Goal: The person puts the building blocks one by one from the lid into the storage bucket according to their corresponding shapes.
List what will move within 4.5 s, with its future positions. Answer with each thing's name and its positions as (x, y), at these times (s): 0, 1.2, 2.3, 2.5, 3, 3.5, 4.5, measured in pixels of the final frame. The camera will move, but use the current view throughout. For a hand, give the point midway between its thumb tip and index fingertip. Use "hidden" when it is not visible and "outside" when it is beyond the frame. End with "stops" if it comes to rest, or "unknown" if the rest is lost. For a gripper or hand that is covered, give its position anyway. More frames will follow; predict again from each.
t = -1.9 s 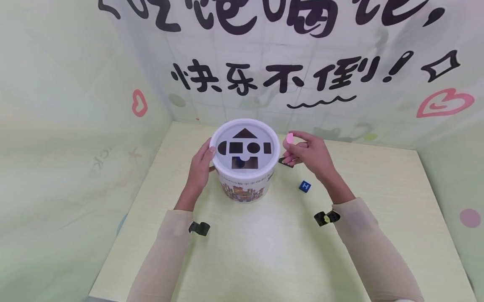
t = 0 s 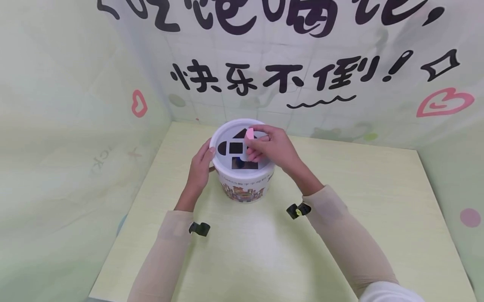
pink semicircle block: (250, 134) (221, 141) hidden hidden hidden hidden hidden
right hand: (241, 136) (213, 143) (214, 144) (214, 144) (225, 138) (242, 133) (269, 132)

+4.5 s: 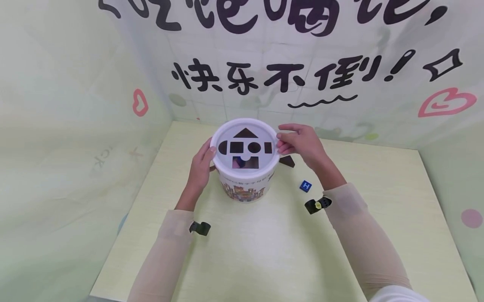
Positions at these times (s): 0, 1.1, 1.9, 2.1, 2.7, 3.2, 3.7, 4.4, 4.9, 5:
dark triangular block: (287, 161) (287, 161) (285, 160) (285, 160) (286, 160) (285, 159) (286, 159) (287, 147) (284, 135) (282, 133)
right hand: (270, 131) (282, 144) (283, 157) (282, 160) (282, 163) (280, 162) (281, 161) (284, 149) (280, 139) (279, 137)

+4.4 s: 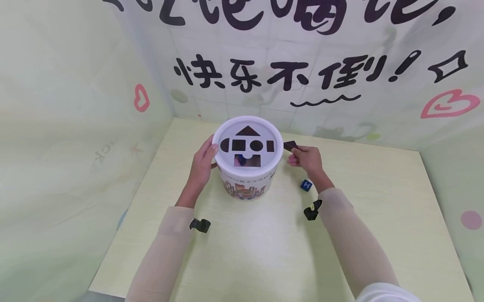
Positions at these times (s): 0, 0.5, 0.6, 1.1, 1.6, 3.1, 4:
dark triangular block: (290, 146) (288, 134) (286, 132) (284, 123) (283, 118) (249, 126) (245, 128)
right hand: (285, 148) (282, 138) (281, 136) (279, 126) (279, 121) (245, 128) (241, 130)

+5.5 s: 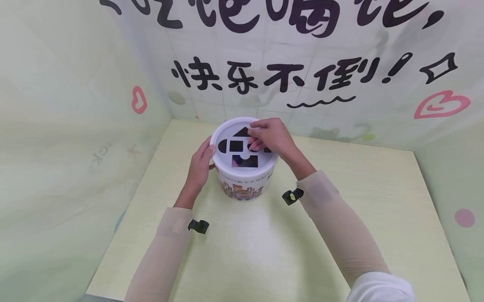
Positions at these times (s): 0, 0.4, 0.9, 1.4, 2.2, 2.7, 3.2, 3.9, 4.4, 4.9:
right hand: (241, 129) (250, 129) (262, 128) (275, 130) (285, 147) (291, 160) (294, 172) (295, 182) stops

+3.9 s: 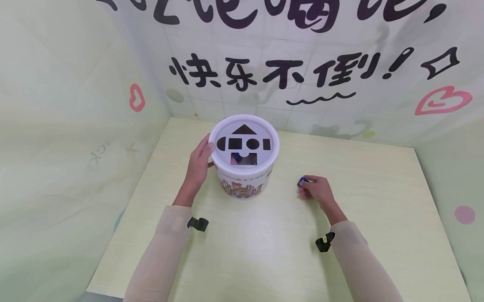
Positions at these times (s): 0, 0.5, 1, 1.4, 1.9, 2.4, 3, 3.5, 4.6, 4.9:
blue cube with letter H: (302, 182) (303, 182) (303, 182) (305, 175) (308, 159) (308, 142) (301, 132) (280, 128) (245, 137) (245, 138)
left hand: (206, 138) (206, 136) (206, 136) (207, 136) (207, 135) (211, 135) (214, 134) stops
right hand: (295, 180) (295, 182) (294, 182) (297, 175) (298, 157) (298, 142) (290, 132) (268, 129) (235, 137) (234, 138)

